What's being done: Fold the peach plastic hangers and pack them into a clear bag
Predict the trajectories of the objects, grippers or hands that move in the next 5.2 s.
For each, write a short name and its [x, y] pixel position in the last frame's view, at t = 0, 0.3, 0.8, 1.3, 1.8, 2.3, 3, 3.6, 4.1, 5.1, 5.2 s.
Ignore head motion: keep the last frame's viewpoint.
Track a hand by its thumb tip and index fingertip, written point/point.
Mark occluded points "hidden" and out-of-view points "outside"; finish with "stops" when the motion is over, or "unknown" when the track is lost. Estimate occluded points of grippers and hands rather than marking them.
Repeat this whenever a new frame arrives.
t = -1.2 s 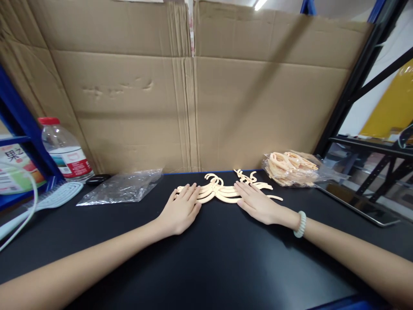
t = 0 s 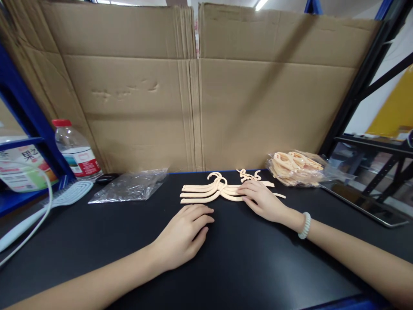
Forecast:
peach plastic hanger: [221, 193] [221, 193] [221, 193] [222, 194] [222, 194] [222, 194] [222, 194] [222, 194] [223, 194] [240, 187] [240, 187]
peach hanger end piece: hidden hidden hidden hidden hidden [255, 177] [255, 172] [208, 214] [181, 194] [181, 190] [180, 190]
left hand: [205, 228]/[215, 223] [207, 228]/[216, 225] [206, 227]/[214, 218] [196, 208]/[197, 190] [194, 210]/[205, 199] [196, 216]/[206, 212] [208, 230]/[218, 221] [222, 218]/[216, 224] [198, 199]/[191, 202] [194, 198]/[192, 198] [194, 199]/[191, 198]
right hand: [245, 197]/[236, 196] [245, 198]/[236, 195] [244, 199]/[234, 192] [241, 208]/[234, 187] [253, 184]/[246, 178] [256, 184]/[252, 185] [261, 174]/[255, 172] [227, 230]/[218, 229] [243, 202]/[243, 202] [250, 193]/[245, 191] [250, 193]/[245, 192]

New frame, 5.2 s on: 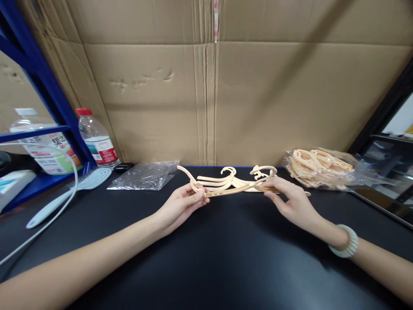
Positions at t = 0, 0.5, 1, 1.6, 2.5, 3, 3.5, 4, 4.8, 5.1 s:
peach plastic hanger: [256, 183] [255, 185] [256, 185] [253, 184] [255, 185] [255, 186] [253, 187] [254, 175] [240, 203] [243, 206]
peach hanger end piece: [193, 182] [193, 182] [193, 181] [192, 182] [191, 183] [191, 182] [188, 185] [187, 187] [183, 208] [186, 208]
left hand: [207, 192]/[204, 191] [204, 191]/[203, 192] [204, 190]/[201, 192] [206, 194]/[200, 195] [205, 194]/[199, 195] [205, 198]/[198, 196] [204, 200]/[196, 196] [203, 196]/[199, 193] [227, 255]/[233, 219] [228, 256]/[234, 220]
right hand: [268, 191]/[261, 189] [266, 192]/[260, 190] [266, 193]/[260, 190] [266, 193]/[260, 190] [266, 192]/[259, 191] [267, 193]/[260, 191] [267, 194]/[258, 191] [267, 191]/[260, 187] [265, 209]/[261, 212] [265, 214]/[263, 215]

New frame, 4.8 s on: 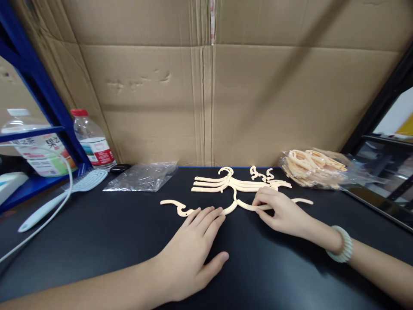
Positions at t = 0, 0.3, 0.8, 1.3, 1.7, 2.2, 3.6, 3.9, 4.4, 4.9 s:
peach plastic hanger: [229, 183] [229, 183] [228, 180] [228, 180] [228, 181] [228, 181] [228, 181] [228, 181] [229, 181] [249, 170]
peach hanger end piece: [269, 174] [269, 174] [269, 174] [269, 174] [269, 174] [273, 172] [212, 207] [206, 206] [192, 188] [177, 184]
left hand: [224, 255]/[230, 219] [225, 256]/[231, 220] [226, 252]/[228, 214] [226, 248]/[229, 211] [224, 252]/[245, 237] [225, 250]/[244, 237] [218, 205]/[215, 214] [222, 209]/[214, 214] [209, 191]/[206, 196] [191, 191]/[188, 192]
right hand: [261, 209]/[257, 212] [261, 214]/[259, 214] [247, 209]/[243, 186] [249, 199]/[243, 182] [280, 170]/[272, 170] [275, 174]/[267, 175] [255, 192]/[247, 189] [259, 189]/[254, 188] [254, 185]/[255, 186] [270, 182]/[266, 182]

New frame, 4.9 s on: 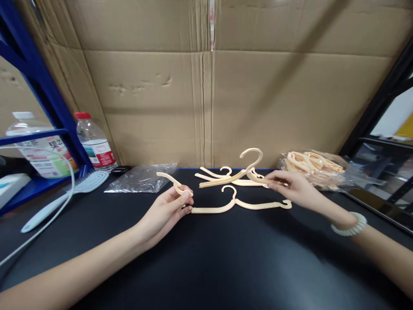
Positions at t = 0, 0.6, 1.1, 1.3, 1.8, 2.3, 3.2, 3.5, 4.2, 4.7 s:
peach plastic hanger: [247, 171] [246, 182] [242, 189] [242, 191] [234, 186] [237, 168] [236, 205] [236, 203] [237, 198] [238, 197]
peach hanger end piece: [177, 185] [182, 190] [182, 195] [180, 197] [171, 195] [176, 186] [176, 215] [178, 210] [177, 203] hidden
left hand: [191, 193]/[187, 194] [195, 200]/[192, 200] [195, 209]/[187, 208] [194, 214]/[187, 212] [189, 211]/[178, 205] [196, 207]/[195, 207] [215, 279]/[223, 228] [214, 273]/[224, 224] [210, 245]/[218, 209] [203, 229]/[207, 200]
right hand: [268, 183]/[264, 184] [268, 189]/[264, 190] [266, 190]/[263, 190] [266, 190]/[262, 191] [264, 194]/[260, 196] [265, 187]/[263, 189] [270, 211]/[273, 213] [266, 207]/[271, 207] [274, 194]/[274, 193] [287, 204]/[278, 193]

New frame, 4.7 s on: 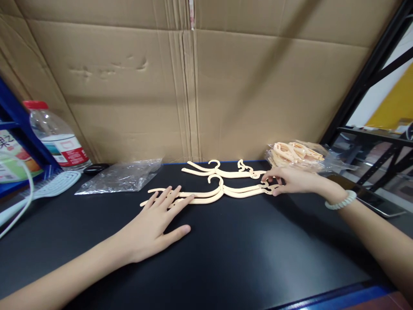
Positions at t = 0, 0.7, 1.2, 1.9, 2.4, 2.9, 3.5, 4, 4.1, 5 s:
peach hanger end piece: [247, 169] [247, 169] [247, 169] [247, 169] [247, 169] [247, 169] [246, 166] [257, 158] [256, 152] [175, 188]
left hand: [189, 226]/[193, 196] [189, 226]/[196, 196] [193, 249]/[214, 231] [194, 250]/[215, 232] [194, 241]/[209, 221] [194, 241]/[209, 223] [213, 240]/[227, 232] [209, 239]/[224, 231] [209, 237]/[223, 228] [194, 197]/[191, 205]
right hand: [272, 193]/[264, 184] [271, 191]/[264, 185] [268, 172]/[263, 175] [276, 187]/[276, 189] [274, 190]/[275, 189] [265, 171]/[263, 174] [242, 166]/[242, 163] [251, 154]/[252, 153] [250, 151]/[251, 155] [229, 177]/[229, 178]

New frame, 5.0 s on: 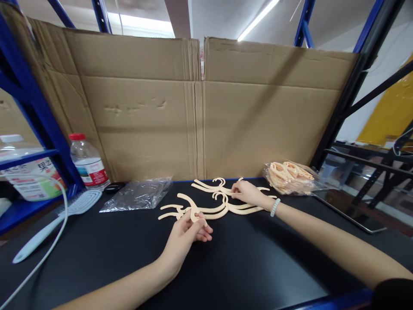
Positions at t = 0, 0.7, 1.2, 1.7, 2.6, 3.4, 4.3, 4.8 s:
peach plastic hanger: [220, 189] [236, 188] [243, 199] [239, 203] [230, 196] [229, 205] stops
peach hanger end piece: [193, 208] [173, 209] [179, 211] [181, 214] [172, 220] [180, 221] [180, 217] [180, 217]
left hand: [208, 215]/[204, 221] [191, 209]/[188, 208] [193, 215]/[189, 219] [196, 219]/[191, 221] [194, 218]/[184, 224] [206, 264]/[218, 248] [207, 257]/[216, 230] [206, 257]/[216, 229]
right hand: [233, 195]/[233, 196] [247, 198]/[241, 198] [249, 203]/[244, 201] [250, 205]/[245, 206] [247, 208]/[240, 205] [248, 212]/[241, 213] [249, 211]/[235, 202] [250, 211]/[237, 202]

